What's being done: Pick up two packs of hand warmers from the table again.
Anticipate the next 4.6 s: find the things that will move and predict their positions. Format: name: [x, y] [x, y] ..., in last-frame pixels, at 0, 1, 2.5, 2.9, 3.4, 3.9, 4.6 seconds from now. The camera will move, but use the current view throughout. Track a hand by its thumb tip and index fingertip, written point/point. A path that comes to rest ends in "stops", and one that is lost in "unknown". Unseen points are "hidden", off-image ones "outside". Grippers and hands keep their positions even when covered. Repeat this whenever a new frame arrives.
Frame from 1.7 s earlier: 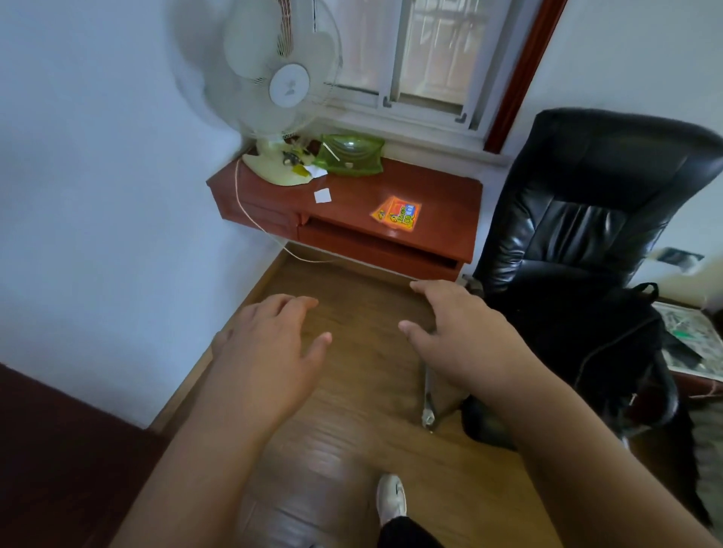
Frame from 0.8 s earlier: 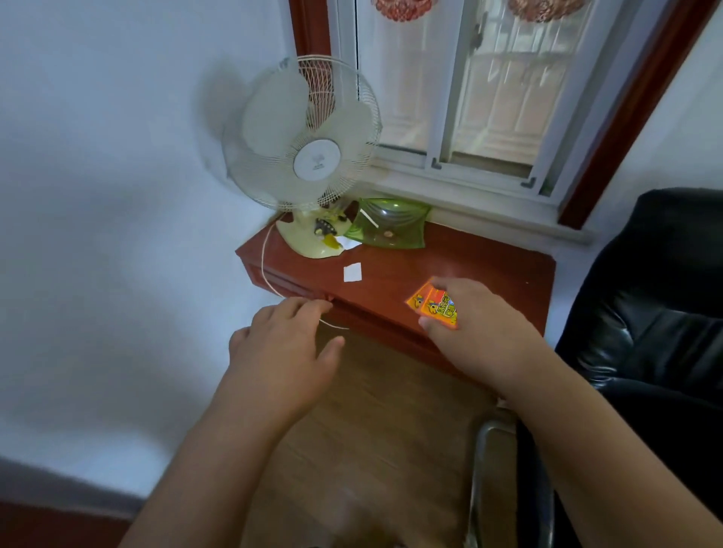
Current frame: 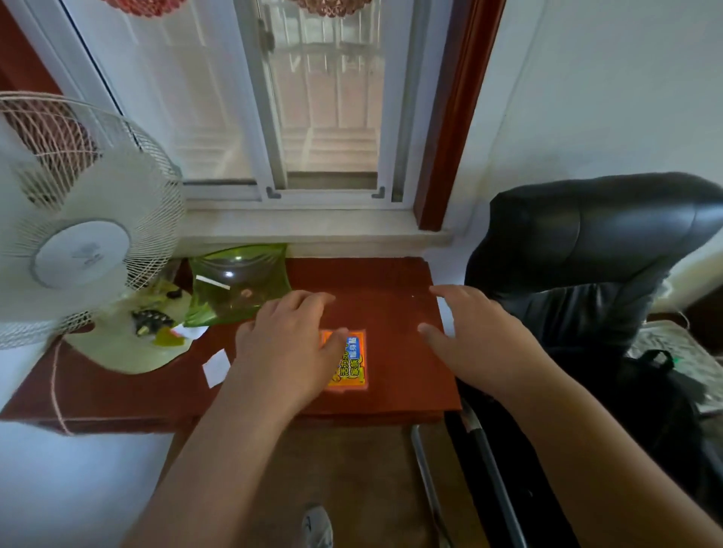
orange hand warmer pack: [347, 359] [347, 359] [306, 361] [294, 353] [293, 310] [330, 244] [393, 232]
orange hand warmer pack: hidden hidden [344, 358] [353, 360] [369, 331] [406, 247] [465, 233]
left hand: [345, 324]/[331, 290] [307, 324]/[301, 310] [293, 359]/[294, 355] [287, 361]/[282, 346] [290, 317]/[287, 299] [309, 248]/[316, 230] [373, 230]/[385, 215]
right hand: [414, 320]/[432, 278] [356, 339]/[365, 318] [341, 371]/[362, 352] [353, 377]/[374, 360] [380, 339]/[378, 332] [416, 233]/[422, 230] [476, 228]/[488, 216]

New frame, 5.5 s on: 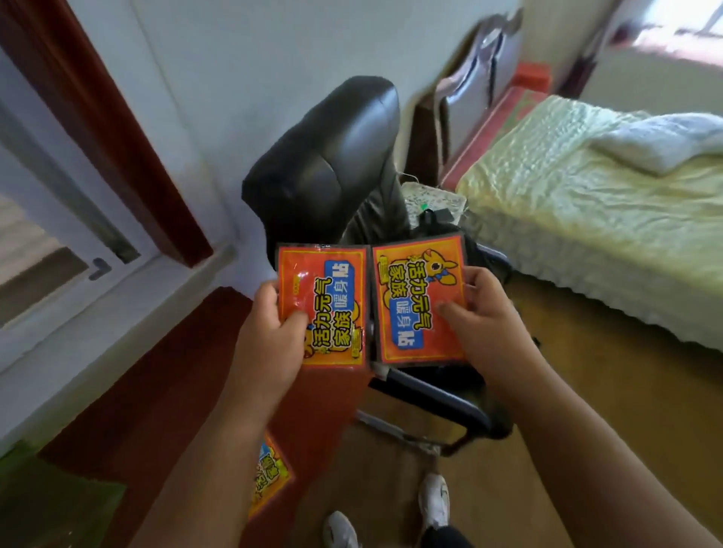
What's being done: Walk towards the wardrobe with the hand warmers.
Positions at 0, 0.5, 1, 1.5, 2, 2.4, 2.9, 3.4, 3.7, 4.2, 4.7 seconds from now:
orange hand warmer pack: [323, 306] [577, 324] outside outside outside outside outside outside outside outside outside
orange hand warmer pack: [421, 299] [689, 367] outside outside outside outside outside outside outside outside outside
left hand: [301, 302]/[304, 287] [556, 311]/[570, 287] outside outside outside outside outside outside outside outside outside
right hand: [435, 300]/[441, 280] [712, 374]/outside outside outside outside outside outside outside outside outside outside

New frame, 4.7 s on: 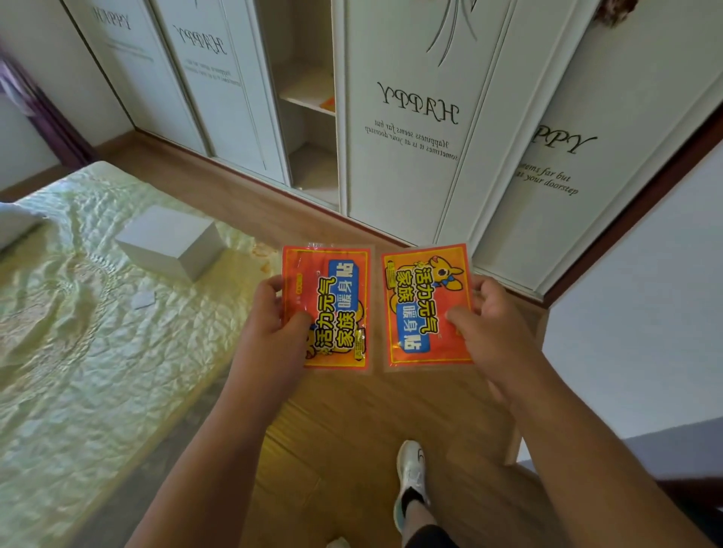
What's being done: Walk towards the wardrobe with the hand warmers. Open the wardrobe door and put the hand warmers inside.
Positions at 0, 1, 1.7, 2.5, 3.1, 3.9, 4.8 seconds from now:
orange hand warmer pack: [327, 306] [383, 155] [365, 78] [329, 56] [296, 48] [231, 25] [260, 5]
orange hand warmer pack: [427, 305] [444, 160] [411, 88] [368, 56] [339, 47] [266, 21] [287, 4]
left hand: [305, 309]/[305, 282] [368, 158]/[376, 134] [356, 78]/[357, 64] [319, 61]/[321, 40] [287, 51]/[286, 36] [223, 25]/[220, 14] [254, 7]/outside
right hand: [444, 297]/[449, 287] [456, 155]/[457, 144] [421, 86]/[423, 72] [375, 51]/[372, 47] [345, 43]/[343, 36] [271, 16]/[267, 11] [292, 3]/outside

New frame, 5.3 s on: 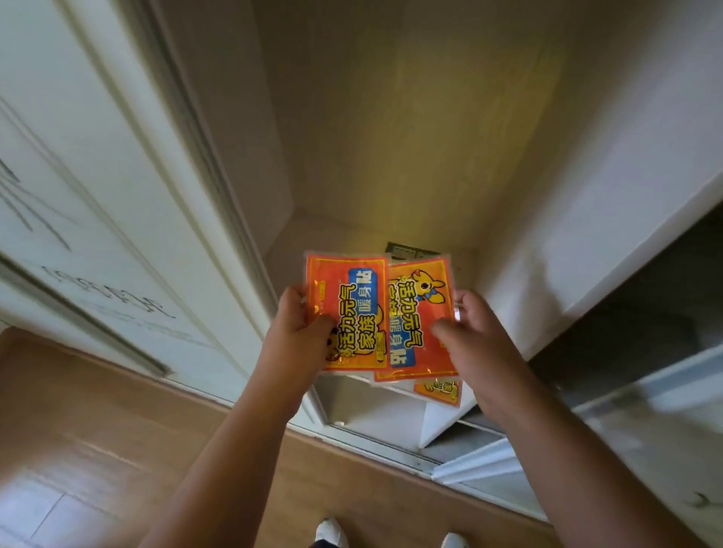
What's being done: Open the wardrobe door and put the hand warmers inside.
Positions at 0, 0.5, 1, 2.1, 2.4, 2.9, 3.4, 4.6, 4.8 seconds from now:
orange hand warmer pack: [347, 312] [403, 335] [429, 358] [414, 364] [424, 363] [432, 378] [438, 370] [435, 347] [435, 347]
orange hand warmer pack: [419, 318] [455, 336] hidden hidden hidden hidden hidden hidden hidden
left hand: [327, 320]/[327, 300] [386, 335]/[391, 316] [417, 357]/[407, 332] [396, 385]/[395, 337] [412, 378]/[408, 334] [427, 385]/[421, 356] [421, 383]/[420, 355] [440, 253]/[447, 234] [480, 299]/[487, 278]
right hand: [430, 318]/[427, 296] [447, 344]/[451, 321] [445, 368]/[448, 345] [420, 381]/[427, 358] [430, 379]/[434, 356] [435, 377]/[432, 367] [439, 370]/[451, 360] [500, 285]/[549, 258] [528, 334]/[578, 316]

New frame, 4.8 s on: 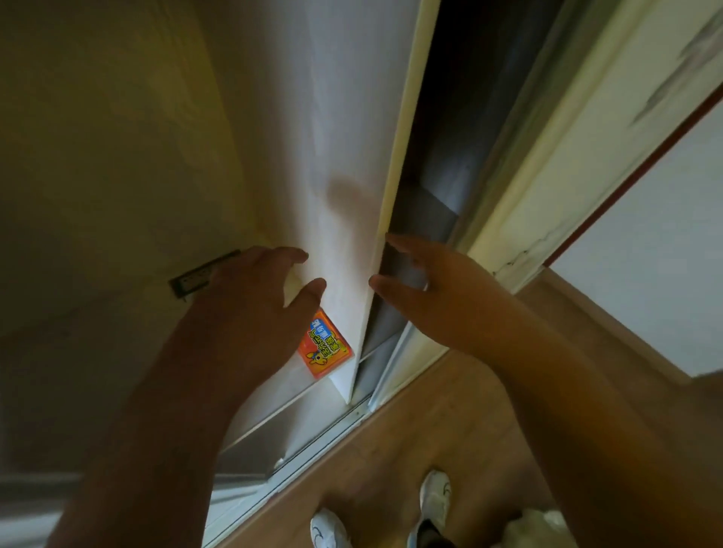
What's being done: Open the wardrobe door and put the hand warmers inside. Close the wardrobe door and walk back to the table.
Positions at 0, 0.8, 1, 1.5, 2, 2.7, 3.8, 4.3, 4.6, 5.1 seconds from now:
left hand: [320, 279]/[305, 255] [650, 316]/[620, 272] outside outside outside outside outside outside outside outside
right hand: [373, 275]/[386, 232] [674, 320]/[684, 279] outside outside outside outside outside outside outside outside

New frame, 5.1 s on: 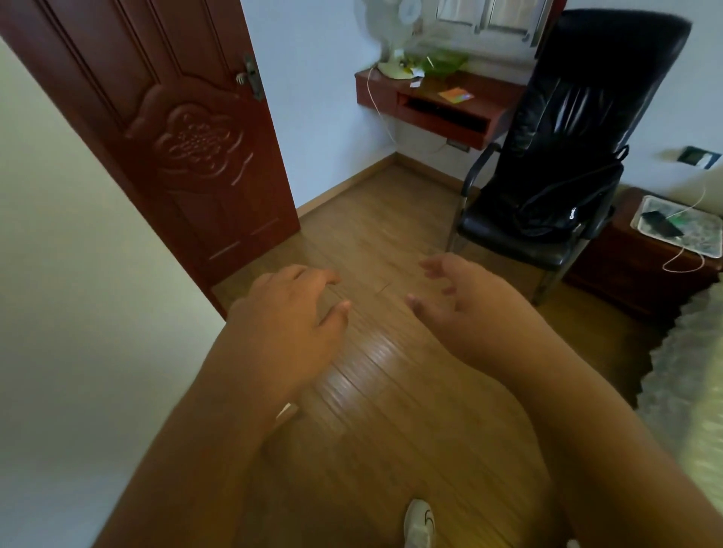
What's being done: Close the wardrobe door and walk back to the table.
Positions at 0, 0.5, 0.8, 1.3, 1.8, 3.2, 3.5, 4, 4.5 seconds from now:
left hand: [346, 296]/[338, 269] [391, 235]/[381, 217] [385, 183]/[380, 173] [351, 119]/[347, 113] [355, 90]/[350, 86] [378, 43]/[377, 41] [389, 37]/[387, 36] [413, 24]/[409, 23] [431, 18]/[431, 18]
right hand: [401, 298]/[416, 255] [435, 232]/[447, 204] [431, 186]/[445, 163] [391, 128]/[413, 106] [387, 98]/[400, 82] [401, 47]/[413, 40] [410, 40]/[421, 35] [432, 25]/[439, 22] [451, 24]/[461, 20]

